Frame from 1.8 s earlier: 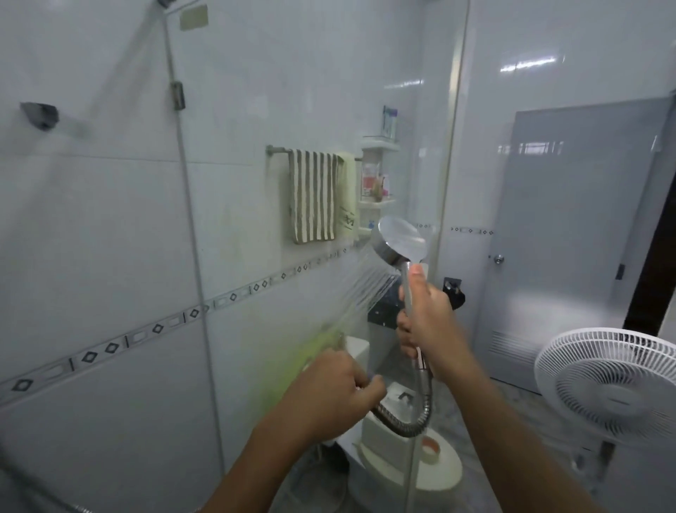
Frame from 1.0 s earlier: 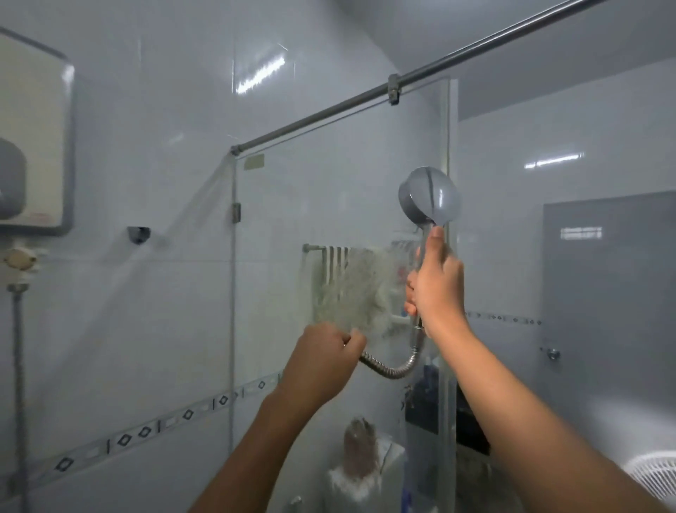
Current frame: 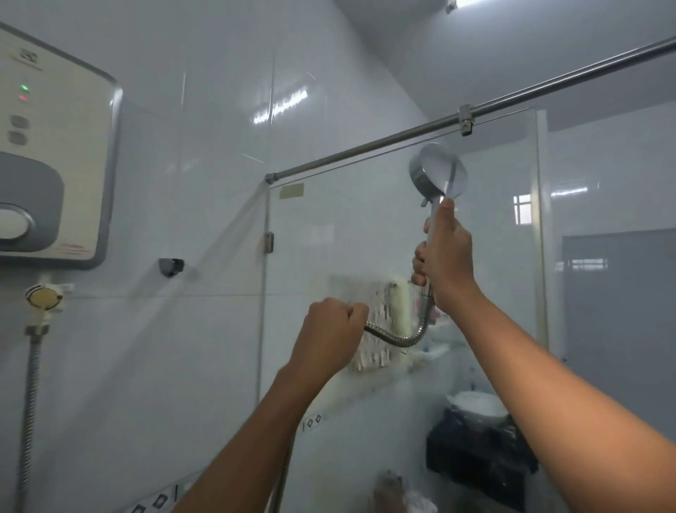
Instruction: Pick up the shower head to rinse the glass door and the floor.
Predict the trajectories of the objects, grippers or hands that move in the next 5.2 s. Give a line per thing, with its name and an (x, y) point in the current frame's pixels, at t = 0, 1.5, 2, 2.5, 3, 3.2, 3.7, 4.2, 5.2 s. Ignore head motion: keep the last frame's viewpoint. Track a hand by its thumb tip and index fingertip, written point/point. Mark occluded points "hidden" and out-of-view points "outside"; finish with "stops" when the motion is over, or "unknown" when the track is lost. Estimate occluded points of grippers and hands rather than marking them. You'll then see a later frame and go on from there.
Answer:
chrome handheld shower head: (437, 194) (509, 223) (480, 395) (527, 413) (506, 508) outside outside hidden hidden
flexible metal shower hose: (380, 333) (458, 376) outside outside outside outside hidden hidden hidden
left hand: (357, 305)/(346, 336) (433, 342)/(430, 382) outside outside outside outside unknown
right hand: (453, 199)/(434, 229) (523, 217)/(508, 257) (490, 399)/(487, 441) (531, 421)/(530, 468) outside outside outside unknown

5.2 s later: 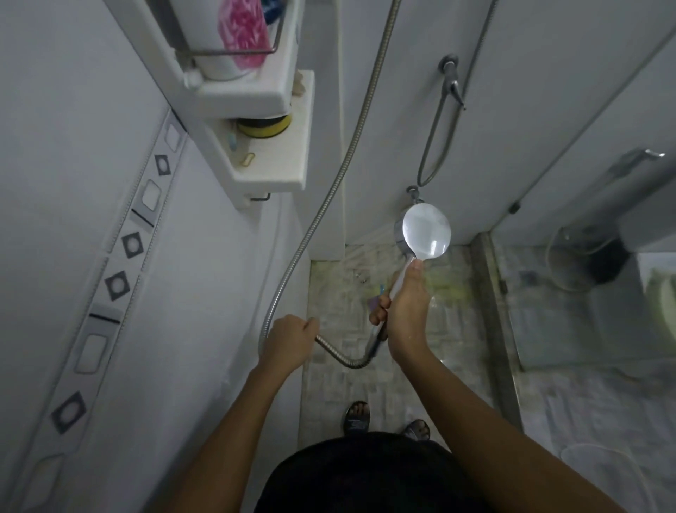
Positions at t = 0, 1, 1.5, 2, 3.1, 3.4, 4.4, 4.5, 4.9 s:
chrome handheld shower head: (419, 251) (481, 281) (584, 336) (665, 366) (616, 245) (601, 238) (607, 233) (603, 232) (555, 226)
flexible metal shower hose: (330, 349) (372, 352) (444, 384) (507, 405) (495, 320) (484, 309) (488, 305) (488, 305) (465, 315)
left hand: (312, 317)/(303, 346) (357, 318)/(351, 342) (427, 346)/(425, 366) (488, 366)/(485, 389) (472, 294)/(472, 312) (464, 285)/(463, 302) (469, 284)/(467, 300) (468, 282)/(467, 298) (445, 289)/(444, 305)
right hand: (416, 260)/(396, 271) (475, 287)/(441, 298) (581, 342)/(538, 340) (660, 369)/(623, 372) (618, 248)/(573, 262) (601, 241)/(566, 249) (609, 235)/(569, 252) (606, 233)/(568, 250) (560, 229)/(522, 246)

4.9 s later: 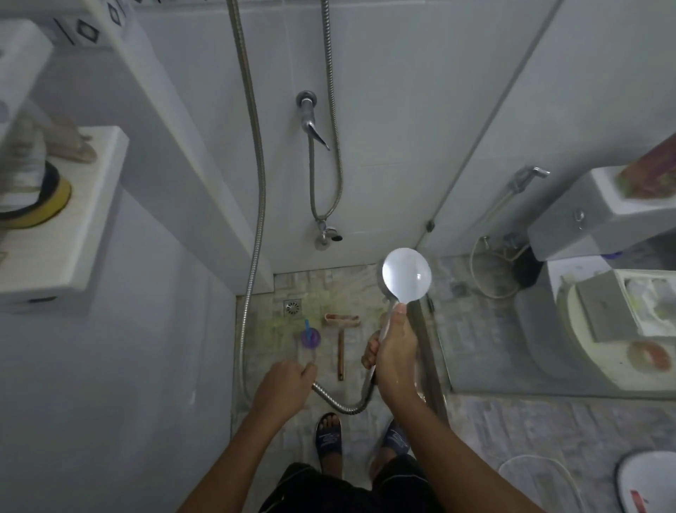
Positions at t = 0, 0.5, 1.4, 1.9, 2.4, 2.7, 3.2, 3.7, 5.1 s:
chrome handheld shower head: (401, 296) (283, 287) (210, 297) (184, 295) (210, 303) (213, 304) (226, 286) (315, 273) (539, 346)
flexible metal shower hose: (326, 398) (252, 411) (223, 428) (208, 429) (217, 440) (200, 448) (188, 434) (252, 398) (398, 402)
left hand: (310, 364)/(300, 392) (229, 381)/(225, 418) (188, 403)/(191, 441) (179, 400)/(173, 448) (195, 405)/(178, 428) (166, 403)/(103, 404) (152, 397)/(104, 388) (236, 354)/(222, 361) (408, 360)/(387, 362)
right hand: (401, 304)/(375, 318) (280, 301)/(272, 325) (207, 311)/(211, 340) (184, 307)/(196, 326) (209, 315)/(213, 343) (210, 316)/(214, 344) (223, 297)/(217, 325) (310, 280)/(301, 310) (536, 352)/(501, 353)

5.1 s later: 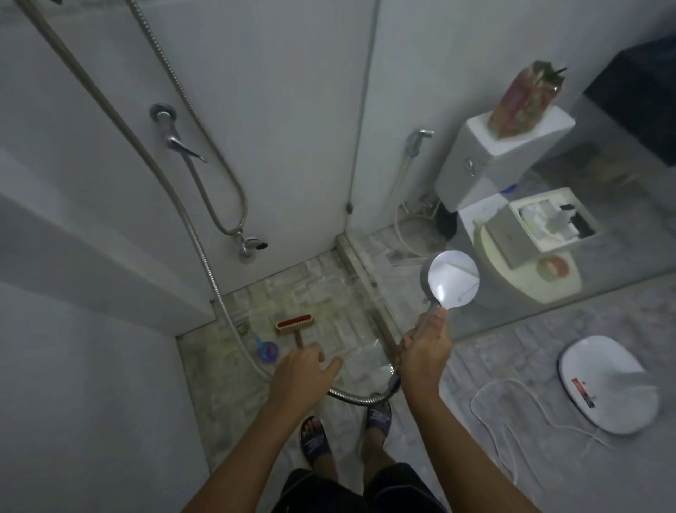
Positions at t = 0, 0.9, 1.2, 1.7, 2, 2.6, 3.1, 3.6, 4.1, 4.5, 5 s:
chrome handheld shower head: (444, 299) (426, 278) (401, 284) (380, 294) (396, 281) (379, 215) (329, 185) (286, 206) (268, 285) (311, 366) (387, 437)
flexible metal shower hose: (342, 396) (342, 378) (318, 389) (287, 397) (297, 381) (316, 314) (289, 294) (264, 321) (237, 424) (238, 511) outside
left hand: (340, 352)/(324, 360) (339, 331)/(324, 348) (314, 340)/(300, 357) (287, 344)/(273, 365) (295, 334)/(281, 351) (310, 274)/(300, 298) (273, 268)/(269, 289) (246, 290)/(240, 313) (217, 386)/(211, 415) (220, 460)/(210, 491) (278, 495)/outside
right hand: (441, 306)/(416, 317) (431, 283)/(408, 302) (402, 290)/(382, 311) (381, 301)/(358, 324) (392, 288)/(367, 306) (378, 218)/(365, 245) (330, 187)/(321, 213) (289, 210)/(284, 236) (268, 289)/(261, 320) (308, 376)/(294, 396) (384, 442)/(367, 473)

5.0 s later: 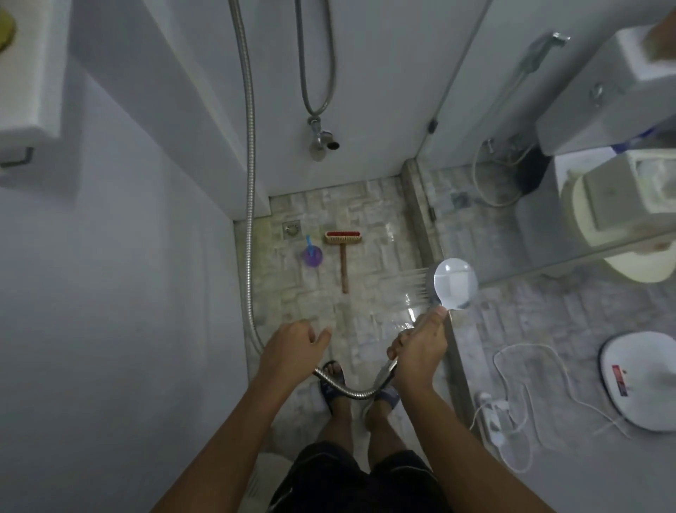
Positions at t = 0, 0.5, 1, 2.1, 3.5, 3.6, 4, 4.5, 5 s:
chrome handheld shower head: (447, 303) (401, 291) (326, 266) (242, 216) (302, 129) (325, 126) (382, 141) (422, 152) (430, 158)
flexible metal shower hose: (328, 381) (303, 397) (249, 393) (197, 370) (263, 253) (272, 252) (308, 253) (338, 250) (346, 252)
left hand: (328, 327)/(312, 346) (300, 338)/(284, 363) (230, 332)/(220, 357) (163, 328)/(149, 357) (235, 223)/(228, 237) (245, 227)/(239, 235) (288, 219)/(284, 233) (320, 215)/(316, 227) (330, 217)/(327, 226)
right hand: (442, 306)/(417, 328) (400, 301)/(374, 325) (324, 276)/(305, 304) (242, 228)/(233, 263) (300, 134)/(289, 165) (320, 134)/(309, 164) (378, 141)/(360, 178) (418, 150)/(397, 177) (428, 159)/(405, 185)

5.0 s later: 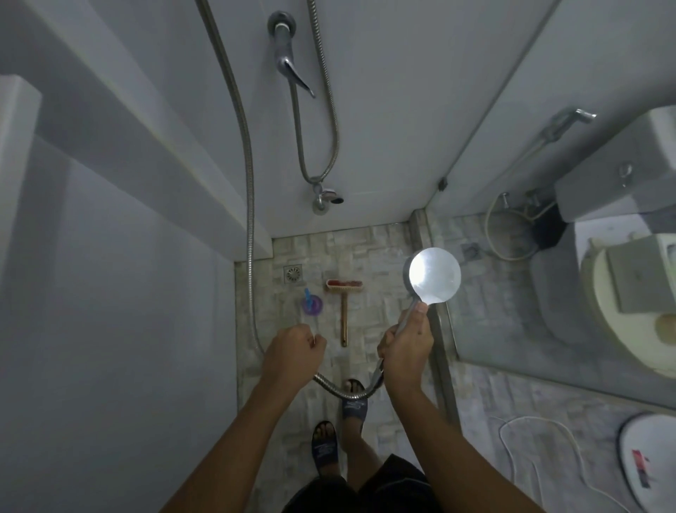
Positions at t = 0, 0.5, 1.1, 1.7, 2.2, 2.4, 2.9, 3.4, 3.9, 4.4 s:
chrome handheld shower head: (426, 296) (404, 286) (298, 318) (256, 279) (333, 191) (365, 119) (386, 8) (375, 20) outside hidden
flexible metal shower hose: (327, 386) (315, 387) (245, 449) (209, 423) (237, 346) (259, 273) (302, 168) (293, 159) (296, 101) outside
chrome faucet lever: (296, 77) (296, 77) (296, 77) (296, 77) (296, 77) (296, 77) (292, 72) (287, 80) (278, 43) outside
left hand: (315, 337)/(308, 355) (300, 335)/(292, 355) (219, 401)/(206, 424) (173, 384)/(160, 416) (210, 285)/(190, 316) (239, 197)/(216, 226) (315, 73)/(299, 116) (296, 84)/(283, 113) (301, 8)/(279, 55) outside
right hand: (422, 303)/(397, 318) (400, 292)/(378, 316) (298, 325)/(294, 357) (248, 290)/(240, 316) (330, 204)/(304, 231) (358, 133)/(332, 172) (377, 13)/(354, 64) (368, 15)/(348, 65) outside unknown

